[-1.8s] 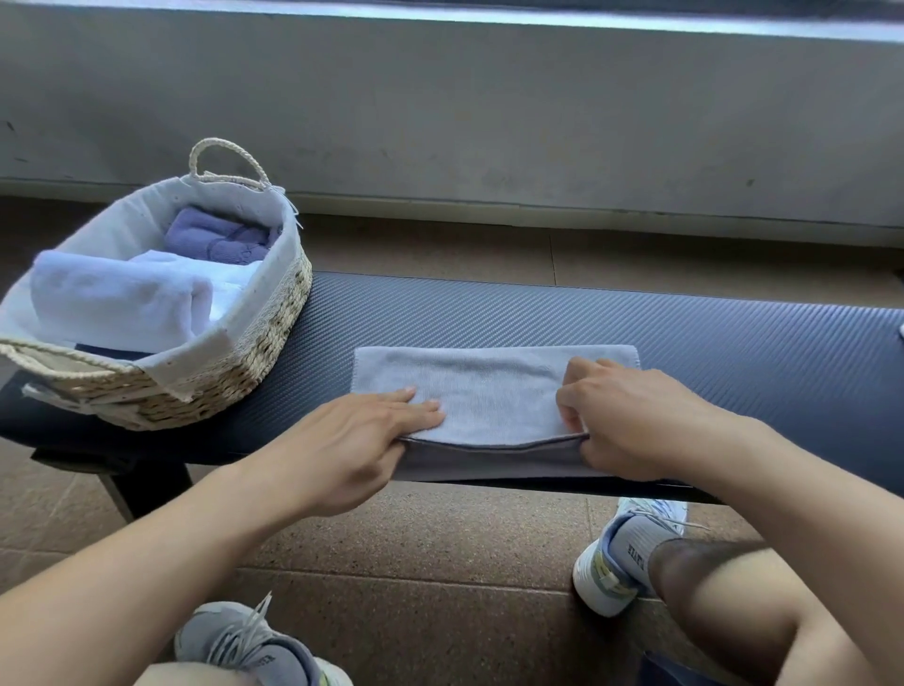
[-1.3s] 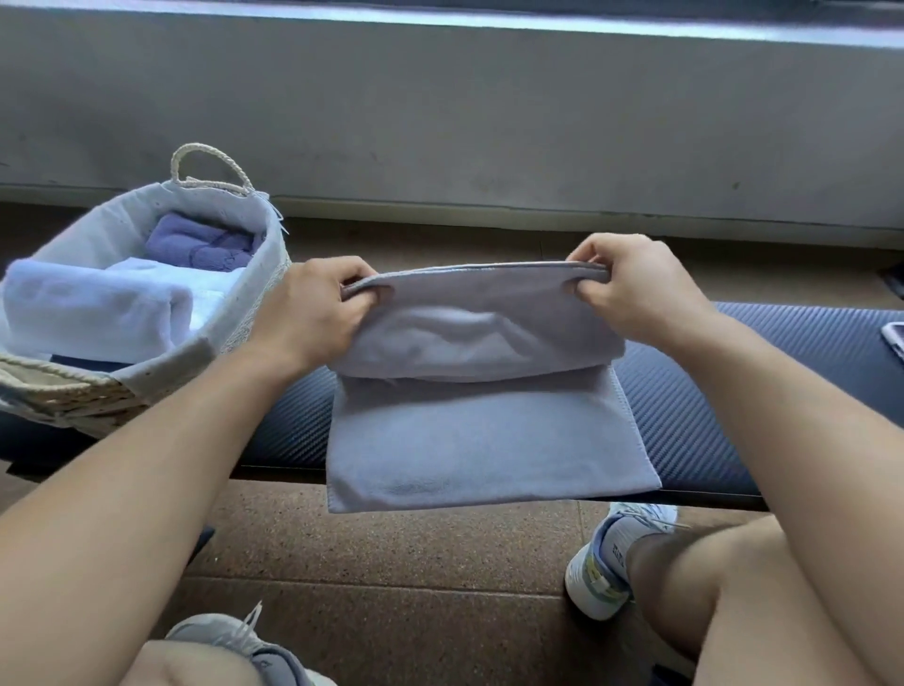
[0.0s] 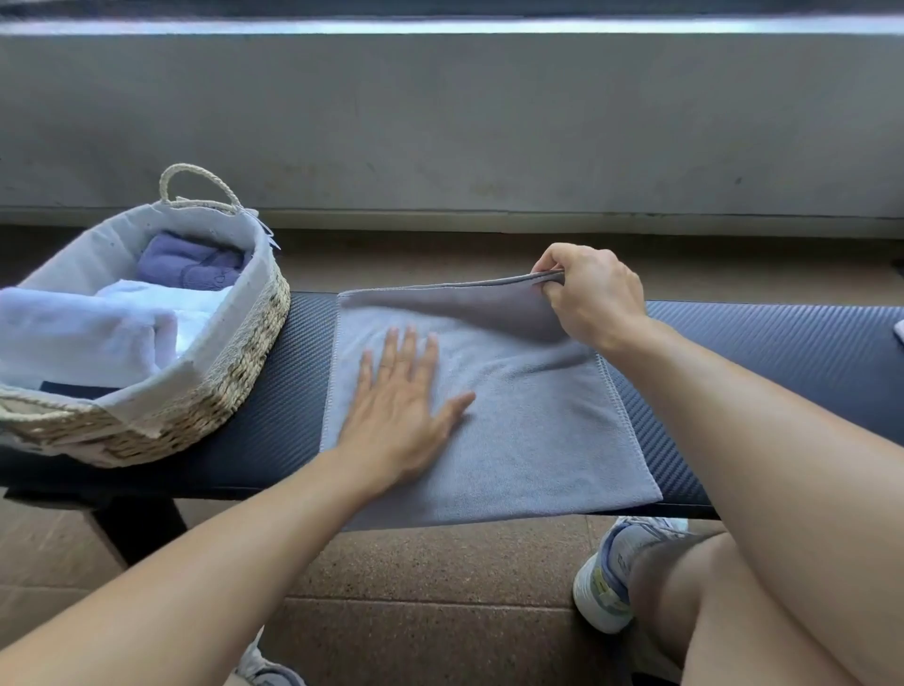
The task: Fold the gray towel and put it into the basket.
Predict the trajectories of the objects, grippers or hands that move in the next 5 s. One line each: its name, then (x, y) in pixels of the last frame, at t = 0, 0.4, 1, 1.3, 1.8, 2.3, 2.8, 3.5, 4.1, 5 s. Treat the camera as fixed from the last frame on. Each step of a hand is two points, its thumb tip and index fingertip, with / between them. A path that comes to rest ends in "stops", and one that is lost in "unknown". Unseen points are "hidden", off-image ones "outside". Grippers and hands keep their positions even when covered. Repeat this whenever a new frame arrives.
gray towel: (486, 402) (473, 397) (475, 394) (475, 395) (476, 407) (477, 411) (483, 435) (486, 455) (483, 448) (482, 421)
left hand: (472, 391)/(431, 328) (582, 422)/(564, 353) (604, 429)/(597, 361) (589, 393)/(584, 373) (388, 322)/(380, 278) (371, 303)/(375, 298) (357, 368)/(358, 359) (380, 474)/(351, 468) (389, 518)/(359, 503) (372, 366)/(338, 371)
right hand: (550, 276)/(540, 277) (544, 277)/(534, 273) (541, 276)/(532, 275) (541, 280)/(529, 280) (538, 298)/(529, 295) (547, 302)/(549, 298) (578, 367)/(589, 354) (599, 460)/(614, 443) (616, 500)/(612, 481) (583, 370)/(604, 370)

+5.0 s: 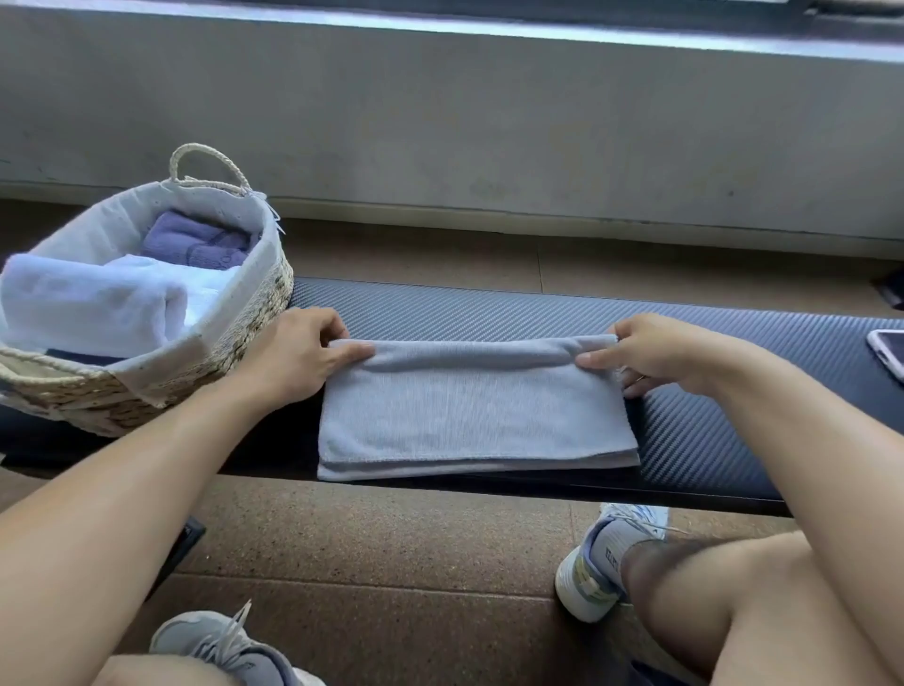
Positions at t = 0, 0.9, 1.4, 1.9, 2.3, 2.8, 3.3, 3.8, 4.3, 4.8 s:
gray towel: (477, 406) (468, 388) (398, 411) (411, 399) (419, 402) (395, 387) (375, 405) (383, 334) (300, 237) (124, 197)
left hand: (374, 349)/(341, 352) (424, 346)/(422, 327) (344, 327)/(361, 354) (366, 349)/(379, 328) (394, 406)/(390, 377) (372, 397)/(368, 357) (368, 415)/(368, 365) (373, 392)/(349, 359) (242, 246)/(234, 256) (135, 299)/(115, 318)
right hand: (576, 361)/(596, 363) (495, 285)/(512, 284) (359, 372)/(353, 370) (424, 375)/(483, 367) (441, 395)/(447, 356) (454, 374)/(426, 344) (390, 427)/(405, 404) (412, 342)/(408, 314) (331, 226)/(325, 233) (136, 161)/(169, 191)

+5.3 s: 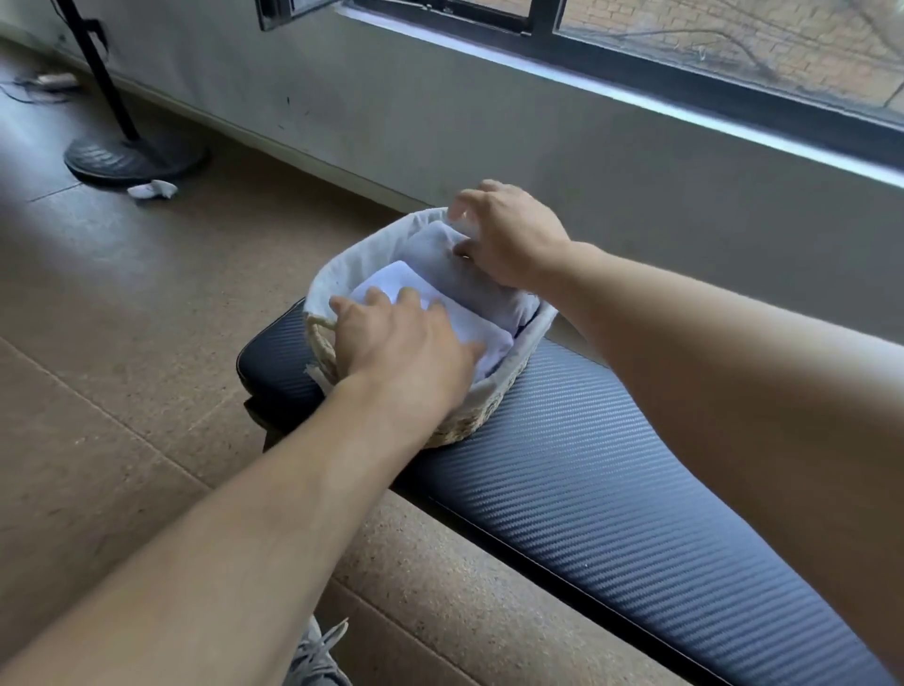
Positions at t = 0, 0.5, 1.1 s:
gray towel: (466, 277) (454, 294) (468, 276)
left hand: (477, 333)/(430, 310) (477, 338)/(427, 288) (456, 328)/(405, 287)
right hand: (454, 243)/(458, 230) (432, 284)/(437, 248) (535, 287)/(557, 274)

